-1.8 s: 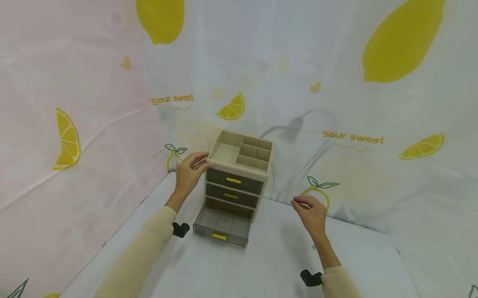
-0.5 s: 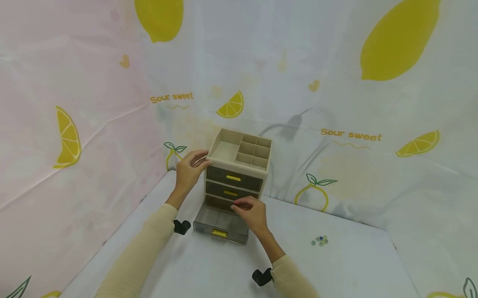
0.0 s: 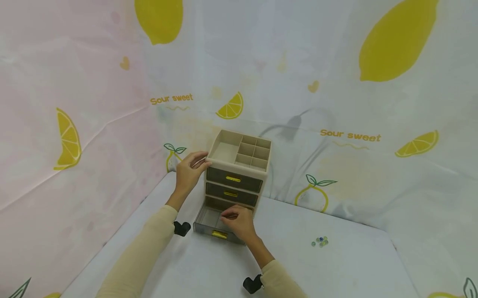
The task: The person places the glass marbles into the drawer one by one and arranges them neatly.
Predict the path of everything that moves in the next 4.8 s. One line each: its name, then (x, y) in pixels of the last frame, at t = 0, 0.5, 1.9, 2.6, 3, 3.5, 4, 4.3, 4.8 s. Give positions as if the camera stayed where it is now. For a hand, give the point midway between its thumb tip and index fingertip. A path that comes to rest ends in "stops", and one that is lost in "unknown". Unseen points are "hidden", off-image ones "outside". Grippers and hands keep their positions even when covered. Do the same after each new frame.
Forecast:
right hand: (216, 218) (209, 222) (204, 228) (201, 227) (201, 227) (200, 221) (219, 212) (243, 211) (292, 213)

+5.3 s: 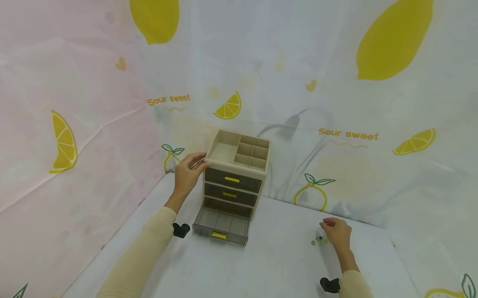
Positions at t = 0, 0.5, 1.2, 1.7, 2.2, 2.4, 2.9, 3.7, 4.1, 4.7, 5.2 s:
pale green glass marble: hidden hidden hidden (322, 236) (322, 236) (322, 233) (315, 225) (284, 213) (267, 209) (242, 213) (229, 217)
right hand: (319, 223) (321, 230) (320, 235) (320, 235) (320, 235) (321, 233) (313, 223) (281, 212) (263, 208) (238, 212) (224, 217)

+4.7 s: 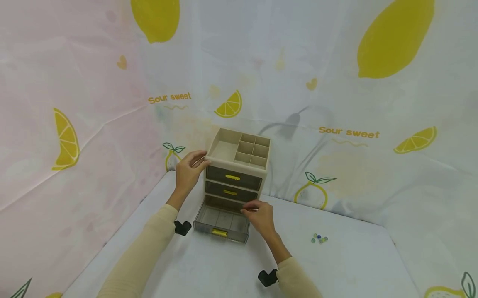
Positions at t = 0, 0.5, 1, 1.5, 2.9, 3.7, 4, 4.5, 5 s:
pale green glass marble: (242, 210) (229, 215) (219, 222) (215, 223) hidden hidden hidden hidden hidden
right hand: (238, 210) (224, 215) (214, 222) (210, 225) (223, 212) (269, 206) (290, 209) (317, 221) (323, 236)

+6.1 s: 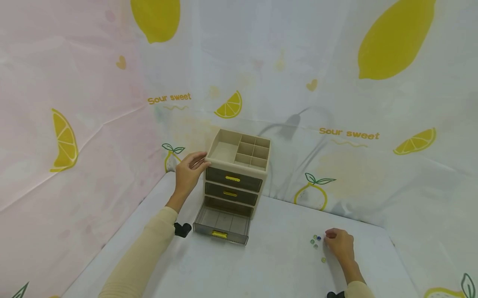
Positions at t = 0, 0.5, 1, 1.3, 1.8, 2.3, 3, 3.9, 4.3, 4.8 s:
yellowish clear glass marble: (326, 238) (319, 230) (300, 221) (288, 217) (267, 210) (250, 211) (231, 221) (219, 226) (216, 226) hidden
right hand: (324, 237) (317, 228) (298, 219) (285, 215) (264, 209) (246, 210) (225, 220) (215, 227) (212, 228) (209, 227)

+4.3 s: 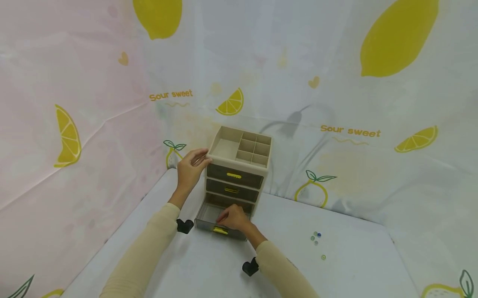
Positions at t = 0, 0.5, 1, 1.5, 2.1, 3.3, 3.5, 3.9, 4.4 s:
right hand: (213, 224) (210, 224) (209, 222) (224, 212) (270, 211) (316, 229) (316, 231) (313, 233) (313, 236)

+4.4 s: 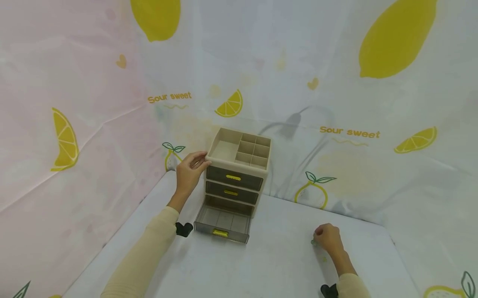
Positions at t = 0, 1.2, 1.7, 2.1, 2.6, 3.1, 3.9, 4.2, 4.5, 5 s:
blue glass marble: hidden (317, 236) (303, 222) (287, 213) (264, 209) (243, 213) (225, 224) (224, 226) hidden hidden
right hand: (313, 237) (316, 238) (299, 222) (283, 213) (259, 208) (237, 212) (219, 224) (219, 228) stops

